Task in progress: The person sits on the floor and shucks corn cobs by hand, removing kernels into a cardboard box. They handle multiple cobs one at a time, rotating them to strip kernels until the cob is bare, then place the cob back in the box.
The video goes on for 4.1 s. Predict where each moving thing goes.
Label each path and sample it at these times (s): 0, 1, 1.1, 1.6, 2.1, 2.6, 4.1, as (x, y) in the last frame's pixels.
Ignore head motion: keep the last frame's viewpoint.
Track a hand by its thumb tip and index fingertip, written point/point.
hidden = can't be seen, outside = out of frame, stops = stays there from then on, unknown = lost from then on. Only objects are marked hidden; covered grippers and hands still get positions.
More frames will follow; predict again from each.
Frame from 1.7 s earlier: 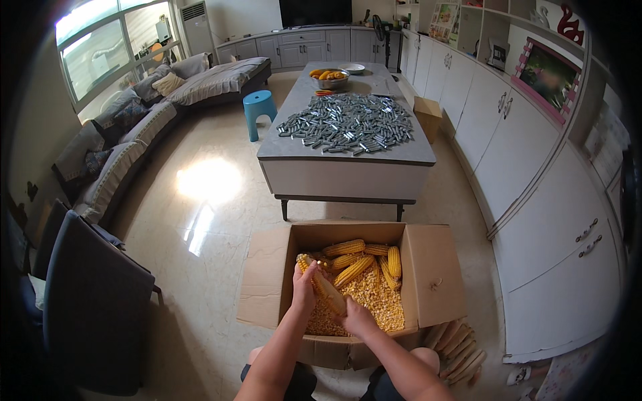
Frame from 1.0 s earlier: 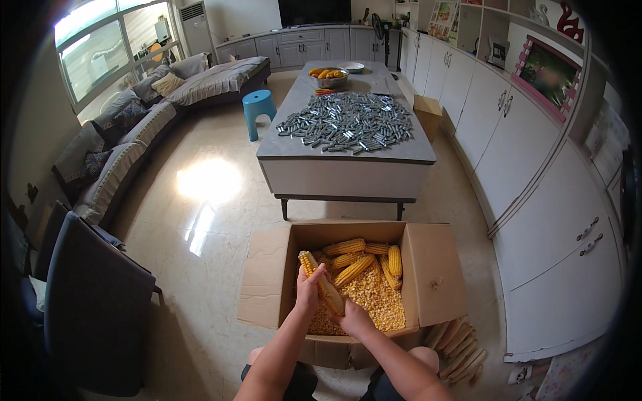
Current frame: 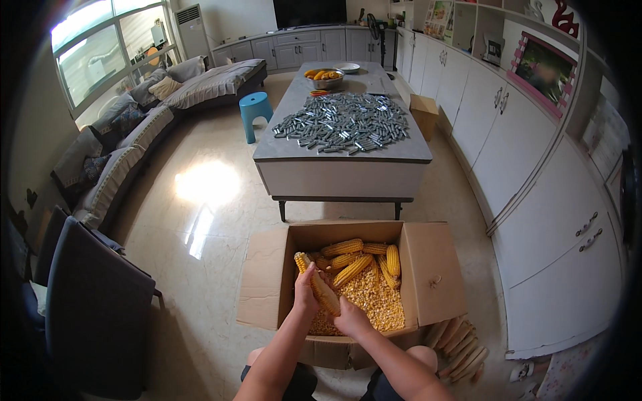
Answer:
left hand: (312, 263)/(316, 270) (324, 271)/(325, 272) (329, 272)/(327, 273) (317, 266)/(325, 270) (331, 274)/(333, 276) (315, 267)/(321, 274) (329, 274)/(327, 277)
right hand: (327, 315)/(341, 306) (326, 311)/(334, 293) (326, 312)/(334, 298) (334, 306)/(343, 301) (341, 290)/(341, 293) (332, 294)/(341, 296) (335, 296)/(342, 289)

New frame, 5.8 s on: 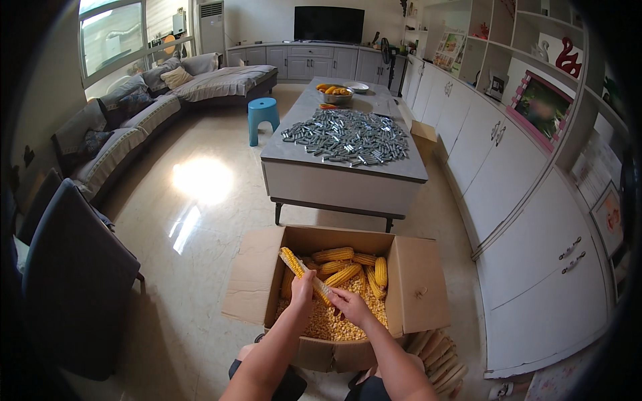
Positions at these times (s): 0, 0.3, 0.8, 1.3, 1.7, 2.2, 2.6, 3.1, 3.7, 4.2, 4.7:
right hand: (331, 294)/(327, 290) (331, 304)/(329, 304) (332, 305)/(335, 302) (333, 294)/(333, 292) (335, 291)/(328, 293) (336, 287)/(331, 294) (335, 292)/(329, 301) (331, 296)/(326, 304) (334, 297)/(324, 300) (329, 295)/(327, 297) (331, 294)/(329, 295)

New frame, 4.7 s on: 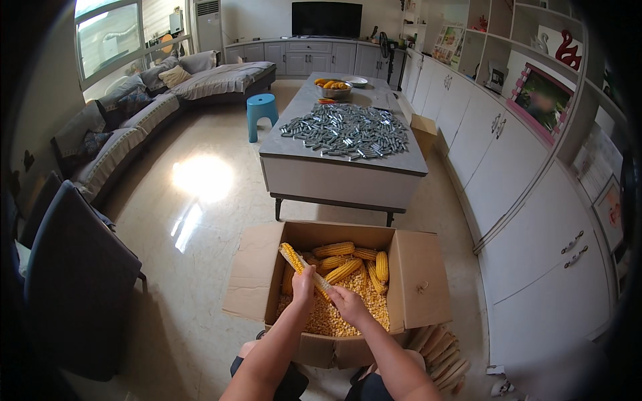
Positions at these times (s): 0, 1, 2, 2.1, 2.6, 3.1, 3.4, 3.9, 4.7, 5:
partly shelled corn cob: (308, 273) (327, 269) (314, 280) (315, 281) (317, 281) stops
left hand: (313, 266)/(312, 270) (329, 261)/(331, 262) (306, 253)/(307, 259) (309, 253)/(309, 260) (306, 251)/(310, 258) (310, 253)/(311, 259) (309, 253)/(312, 259) (303, 250)/(308, 260) (310, 256)/(312, 260) (310, 252)/(315, 258)
right hand: (331, 289)/(329, 291) (334, 284)/(337, 290) (324, 303)/(333, 302) (324, 303)/(332, 303) (326, 302)/(335, 304) stops

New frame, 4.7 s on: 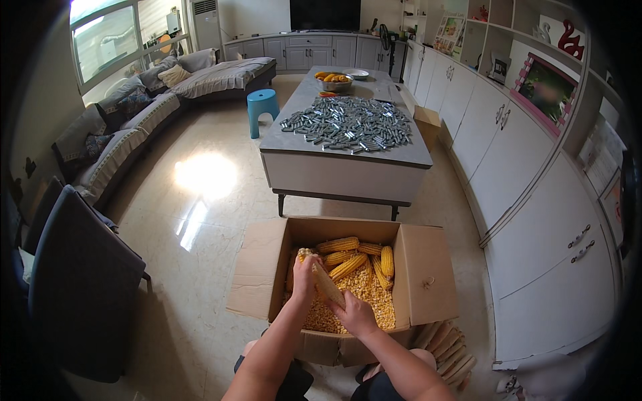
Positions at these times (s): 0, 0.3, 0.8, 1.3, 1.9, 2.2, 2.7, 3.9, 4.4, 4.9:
left hand: (313, 253)/(315, 257) (313, 249)/(318, 255) (330, 260)/(323, 260) (333, 264)/(326, 263) (334, 267)/(328, 267) (328, 263)/(326, 265) (337, 271)/(330, 267) (325, 262)/(320, 265) (310, 256)/(309, 262) (315, 257)/(311, 263)
right hand: (328, 303)/(344, 301) (330, 301)/(344, 300) (335, 296)/(339, 303) (338, 291)/(336, 305) (337, 291)/(333, 293) (337, 288)/(332, 296) (339, 288)/(333, 289) (333, 286)/(329, 289) (335, 281)/(330, 291) (338, 283)/(336, 300)

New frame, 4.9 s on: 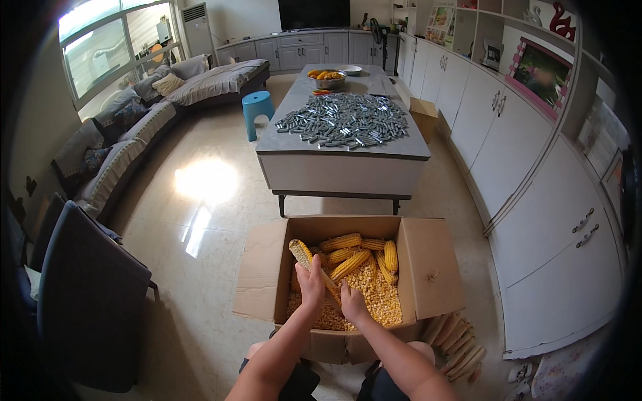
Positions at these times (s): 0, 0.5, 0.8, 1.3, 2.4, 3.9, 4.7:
left hand: (316, 256)/(312, 262) (319, 257)/(316, 262) (306, 253)/(307, 260) (304, 253)/(307, 261) (303, 256)/(310, 265) (300, 251)/(306, 260) (320, 252)/(319, 256)
right hand: (341, 281)/(340, 298) (339, 279)/(340, 299) (335, 284)/(334, 297) (346, 278)/(336, 294) (349, 279)/(337, 279) (349, 277)/(340, 280) (336, 288)/(345, 278)

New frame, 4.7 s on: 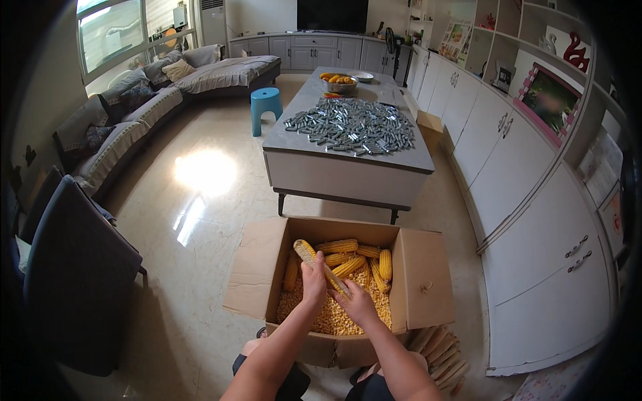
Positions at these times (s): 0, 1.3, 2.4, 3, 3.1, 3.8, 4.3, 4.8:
partly shelled corn cob: (323, 271) (345, 262) (346, 270) (353, 271) (354, 272) (358, 273) (360, 280) (363, 283)
left hand: (319, 254)/(318, 258) (332, 268)/(344, 289) (332, 276)/(338, 298) (338, 281)/(343, 303) (338, 281)/(343, 304) (339, 284)/(340, 307) (343, 288)/(340, 313) (341, 288)/(339, 312)
right hand: (333, 291)/(342, 281) (350, 279)/(354, 284) (344, 280)/(352, 282) (355, 272)/(359, 279) (356, 273)/(360, 279) (367, 269)/(364, 277) (376, 266)/(373, 275) (385, 263)/(377, 274)

